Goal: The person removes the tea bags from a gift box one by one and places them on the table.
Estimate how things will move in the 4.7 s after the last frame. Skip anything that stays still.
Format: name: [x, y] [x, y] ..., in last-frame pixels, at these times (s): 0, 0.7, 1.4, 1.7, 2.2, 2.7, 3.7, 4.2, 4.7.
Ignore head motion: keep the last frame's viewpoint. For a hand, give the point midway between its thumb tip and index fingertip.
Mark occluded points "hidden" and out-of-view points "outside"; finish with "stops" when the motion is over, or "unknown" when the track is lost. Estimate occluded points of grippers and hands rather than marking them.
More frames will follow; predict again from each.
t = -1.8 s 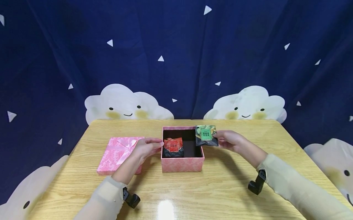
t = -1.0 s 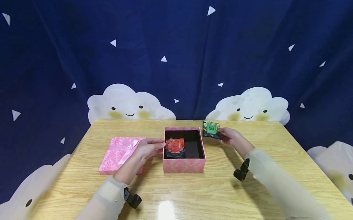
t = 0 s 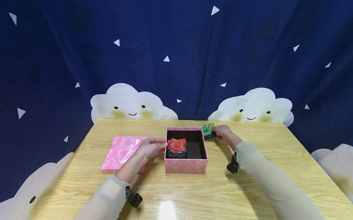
right hand: [214, 131] [217, 130] [210, 123] [201, 121] [195, 123] [186, 130] [184, 136] [177, 138] [176, 140]

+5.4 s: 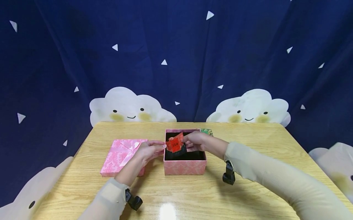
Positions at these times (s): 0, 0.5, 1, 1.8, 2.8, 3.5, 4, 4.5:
bright red tea bag: [176, 145] [181, 140] [184, 134] [200, 130] [213, 130] [221, 130] [225, 131] [226, 132]
right hand: [183, 142] [189, 136] [193, 132] [207, 128] [219, 128] [226, 128] [229, 129] [233, 130]

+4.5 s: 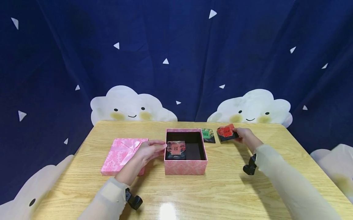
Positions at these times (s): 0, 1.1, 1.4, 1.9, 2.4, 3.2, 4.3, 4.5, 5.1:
right hand: [234, 130] [234, 136] [235, 137] [235, 133] [225, 128] [212, 124] [196, 127] [193, 129] [186, 135]

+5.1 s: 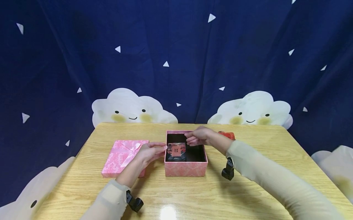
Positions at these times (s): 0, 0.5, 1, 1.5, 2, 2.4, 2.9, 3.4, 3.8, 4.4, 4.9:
dark tea bag with pink label: [176, 152] [176, 152] [176, 151] [176, 150] [174, 148] [173, 144] [177, 145] [182, 143] [187, 143] [198, 140] [207, 137]
right hand: [186, 137] [185, 139] [184, 142] [184, 140] [177, 142] [178, 142] [184, 141] [191, 139] [195, 139] [205, 137] [215, 135]

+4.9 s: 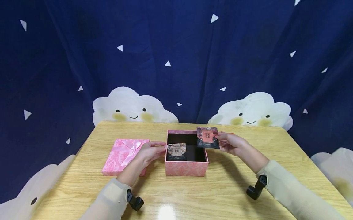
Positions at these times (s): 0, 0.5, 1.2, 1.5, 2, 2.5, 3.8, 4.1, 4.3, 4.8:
dark tea bag with pink label: [208, 137] [213, 139] [213, 151] [212, 154] [212, 155] [212, 158] stops
right hand: [216, 135] [221, 139] [219, 149] [219, 151] [220, 154] [223, 151] [194, 137] [188, 141] [183, 144] [182, 142]

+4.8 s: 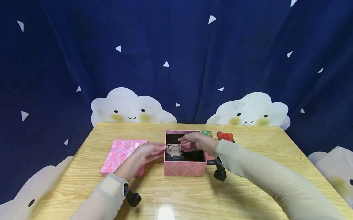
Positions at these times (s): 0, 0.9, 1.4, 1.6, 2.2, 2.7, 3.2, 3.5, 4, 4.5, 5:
dark tea bag with beige label: [175, 152] [173, 149] [173, 145] [174, 146] [180, 142] [185, 140] [198, 141] [206, 142] [217, 144] [226, 150] [230, 154]
right hand: [181, 142] [178, 142] [177, 143] [180, 142] [186, 138] [193, 136] [207, 138] [214, 140] [223, 142] [232, 149] [237, 153]

